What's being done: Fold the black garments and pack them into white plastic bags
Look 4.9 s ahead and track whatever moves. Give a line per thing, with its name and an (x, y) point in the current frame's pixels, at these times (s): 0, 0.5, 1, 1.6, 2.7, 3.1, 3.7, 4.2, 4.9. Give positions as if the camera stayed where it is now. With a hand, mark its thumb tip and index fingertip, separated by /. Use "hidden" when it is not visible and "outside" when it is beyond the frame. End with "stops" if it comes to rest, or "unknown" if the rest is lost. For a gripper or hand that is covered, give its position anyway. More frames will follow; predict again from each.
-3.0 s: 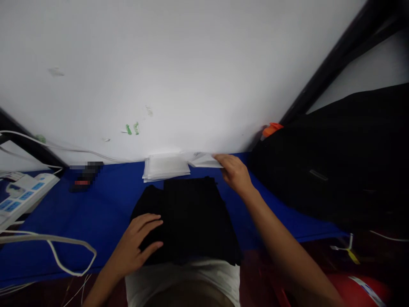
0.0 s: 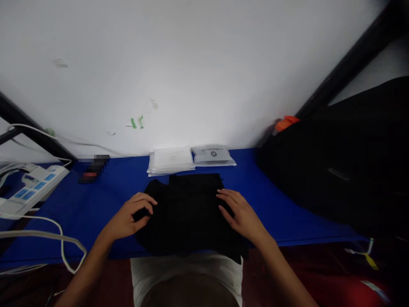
white plastic bag with logo: (171, 159) (171, 159) (171, 159) (171, 159) (171, 159) (172, 160) (186, 193) (192, 200) (183, 202)
black garment: (185, 211) (179, 212) (189, 210) (189, 208) (200, 217) (202, 218) (197, 215) hidden hidden
left hand: (150, 211)/(152, 214) (140, 205)/(136, 206) (165, 199)/(168, 197) (156, 196)/(149, 199) (167, 169)/(170, 168) (162, 169)/(167, 170) (178, 223)/(202, 203) (178, 222)/(194, 215) (167, 214)/(172, 216)
right hand: (221, 206)/(215, 198) (220, 206)/(219, 194) (221, 207)/(220, 195) (223, 206)/(221, 196) (216, 229)/(202, 219) (223, 230)/(194, 206) (206, 214)/(192, 205) (189, 212)/(187, 204) (206, 200)/(199, 203)

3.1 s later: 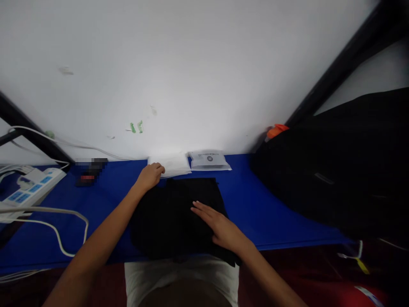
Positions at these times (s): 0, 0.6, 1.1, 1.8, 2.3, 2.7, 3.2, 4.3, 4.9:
white plastic bag with logo: (169, 164) (183, 196) (188, 202) (180, 203) (181, 211) (208, 155) stops
black garment: hidden hidden (183, 234) (183, 234) (183, 234) (183, 234) (183, 234) (185, 205) (181, 205)
left hand: (160, 172)/(164, 173) (174, 226)/(197, 205) (174, 224)/(190, 217) (163, 215)/(168, 217) (168, 224)/(173, 223) (164, 267)/(171, 226) (166, 249)/(171, 228) (170, 181)/(170, 174) (152, 194)/(151, 185)
right hand: (219, 233)/(190, 209) (201, 217)/(188, 208) (185, 215)/(183, 207) (201, 202)/(195, 205) (200, 212)/(185, 204) (221, 165)/(206, 153) (213, 177)/(207, 160) (210, 178)/(203, 171) (228, 217)/(216, 213)

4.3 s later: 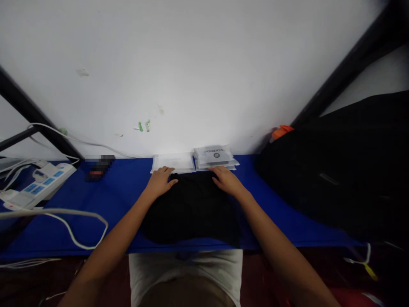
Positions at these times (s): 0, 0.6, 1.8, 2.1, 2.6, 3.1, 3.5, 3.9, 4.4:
black garment: (190, 200) (188, 198) (188, 200) (189, 199) (188, 192) (192, 196) (195, 197) (207, 199) (202, 199)
left hand: (175, 179)/(175, 172) (158, 190)/(157, 182) (154, 209)/(152, 203) (153, 208)/(149, 208) (151, 180)/(142, 175) (164, 200)/(155, 196) (161, 193)/(154, 194) (192, 215)/(197, 201) (187, 186)/(188, 184)
right hand: (214, 177)/(207, 170) (232, 214)/(220, 210) (221, 204)/(214, 201) (222, 203)/(216, 200) (225, 201)/(219, 199) (225, 201)/(220, 200) (226, 201)/(220, 200) (225, 203)/(219, 200) (210, 216)/(200, 211)

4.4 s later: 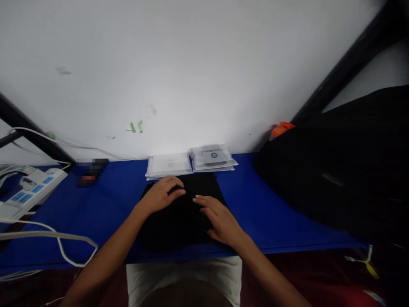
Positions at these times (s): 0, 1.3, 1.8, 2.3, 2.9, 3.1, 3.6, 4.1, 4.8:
white plastic bag with logo: (169, 165) (186, 190) (181, 200) (179, 201) (183, 202) (182, 201) (184, 218) (183, 222) (209, 154)
black garment: (195, 211) (186, 212) hidden hidden (194, 199) (194, 199) hidden hidden hidden
left hand: (182, 190)/(184, 188) (172, 215)/(183, 201) (178, 232)/(195, 208) (167, 227)/(185, 216) (167, 223)/(174, 226) (167, 223)/(174, 227) (150, 215)/(154, 218) (177, 257)/(177, 219) (162, 255)/(169, 226)
right hand: (207, 222)/(196, 216) (199, 213)/(186, 204) unknown

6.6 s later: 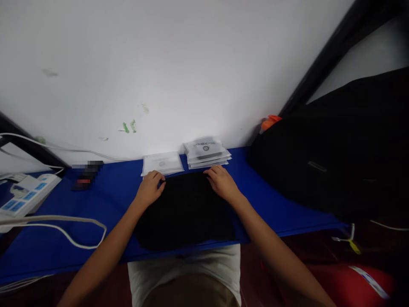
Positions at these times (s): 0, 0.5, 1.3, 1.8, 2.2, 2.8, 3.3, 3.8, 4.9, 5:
white plastic bag with logo: (162, 164) (162, 164) (162, 164) (162, 164) (162, 164) (162, 164) (162, 164) (162, 164) (182, 184) (182, 183)
black garment: (185, 200) (179, 205) (175, 209) (176, 208) (170, 201) (178, 205) (191, 208) (191, 209) (177, 211) (176, 211)
left hand: (164, 183)/(166, 182) (147, 196)/(145, 188) (135, 221)/(137, 224) (137, 216)/(134, 215) (137, 190)/(123, 183) (151, 203)/(144, 203) (182, 217)/(186, 206) (164, 181)/(165, 177) (168, 204)/(176, 185) (171, 209)/(178, 188)
right hand: (210, 178)/(204, 176) (211, 205)/(208, 207) (209, 205)/(204, 197) (211, 203)/(207, 196) (214, 201)/(211, 194) (214, 202)/(211, 195) (211, 206)/(206, 198) (206, 218)/(193, 211) (188, 217)/(175, 217) (186, 216)/(173, 216)

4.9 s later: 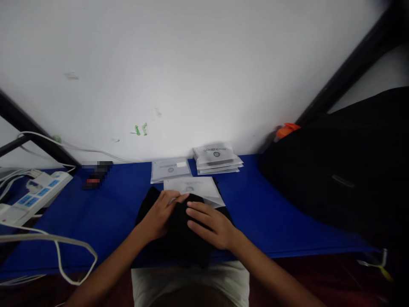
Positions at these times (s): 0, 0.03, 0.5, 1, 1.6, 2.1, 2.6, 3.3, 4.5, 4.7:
white plastic bag with logo: (192, 191) (193, 190) (182, 198) (181, 204) (191, 200) (182, 206) (207, 159) (214, 155) (218, 153) (218, 153)
black garment: (189, 222) (189, 222) hidden hidden (197, 196) hidden hidden hidden hidden hidden
black garment: hidden hidden (190, 242) (190, 242) (190, 242) (190, 242) (190, 242) (190, 242) (191, 216) (192, 210)
left hand: (177, 211)/(187, 193) (180, 216)/(189, 195) (176, 228)/(190, 197) (176, 235)/(190, 211) (174, 225)/(183, 227) (157, 215)/(162, 216) (168, 228)/(170, 210) (174, 238)/(176, 212) (172, 195)/(172, 189) (168, 190)/(170, 190)
right hand: (199, 227)/(186, 227) (196, 226)/(184, 225) (190, 208)/(183, 199) (182, 216)/(177, 208) (177, 230)/(176, 228) (207, 201)/(202, 195) (223, 166)/(208, 153) (210, 169)/(211, 154) (220, 194)/(215, 184) (219, 188)/(214, 185)

